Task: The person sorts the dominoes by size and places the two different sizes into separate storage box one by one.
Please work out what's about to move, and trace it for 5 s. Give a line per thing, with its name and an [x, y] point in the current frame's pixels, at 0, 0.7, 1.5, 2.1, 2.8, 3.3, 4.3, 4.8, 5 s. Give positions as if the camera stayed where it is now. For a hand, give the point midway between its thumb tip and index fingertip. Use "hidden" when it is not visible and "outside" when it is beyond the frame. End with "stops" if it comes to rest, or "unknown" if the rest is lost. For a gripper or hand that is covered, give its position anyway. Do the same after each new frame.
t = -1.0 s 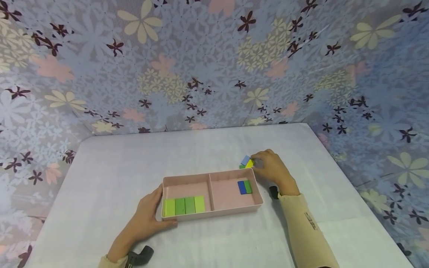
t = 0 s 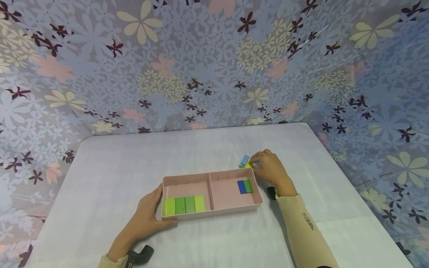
yellow domino: [249, 165] [254, 161] [252, 159] [252, 160] [246, 164] [238, 171] [234, 184] [235, 186] [236, 187]
right hand: [255, 165] [258, 164] [257, 166] [258, 167] [252, 172] [245, 178] [243, 189] stops

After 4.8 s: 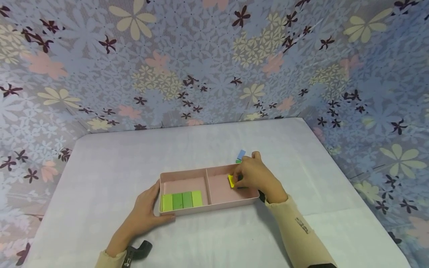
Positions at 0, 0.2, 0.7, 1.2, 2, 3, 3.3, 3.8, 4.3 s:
right hand: [240, 185] [240, 185] [241, 186] [243, 185] [243, 184] [249, 171] [251, 165] [252, 156] [248, 157]

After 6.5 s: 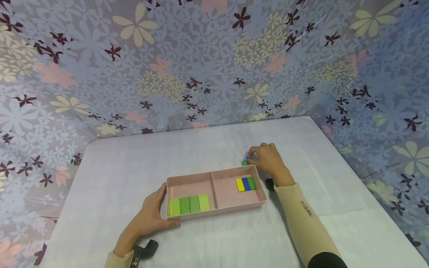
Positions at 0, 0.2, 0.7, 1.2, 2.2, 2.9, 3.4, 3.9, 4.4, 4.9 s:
light blue domino: [246, 156] [246, 157] [248, 157] [248, 156] [249, 155] [244, 162] [243, 169] [239, 173] [235, 177] [232, 182]
right hand: [254, 160] [254, 160] [255, 160] [255, 161] [260, 160] [258, 168] [258, 172] [256, 174] [254, 178] [247, 184]

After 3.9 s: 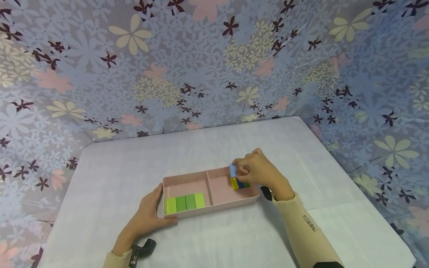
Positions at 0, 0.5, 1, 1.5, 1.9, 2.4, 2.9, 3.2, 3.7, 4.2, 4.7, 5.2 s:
light blue domino: [233, 170] [229, 175] [227, 181] [226, 183] [227, 183] [227, 184] [228, 185] [229, 185] [228, 183] stops
right hand: [249, 171] [247, 176] [241, 182] [241, 182] [241, 183] [241, 183] [243, 184] [244, 184] [242, 182] [243, 181] [241, 183] [247, 169]

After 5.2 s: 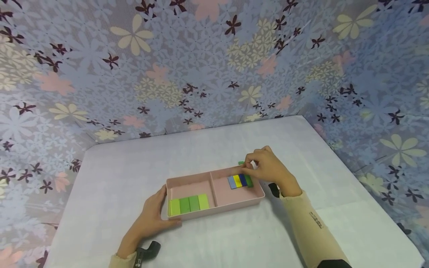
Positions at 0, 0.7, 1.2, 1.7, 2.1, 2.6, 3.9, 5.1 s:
small green domino: [241, 163] [241, 163] [241, 163] [240, 163] [240, 163] [239, 163] [246, 161] [249, 154]
right hand: [251, 170] [254, 160] [254, 163] [254, 165] [253, 165] [253, 165] [252, 163] [253, 154]

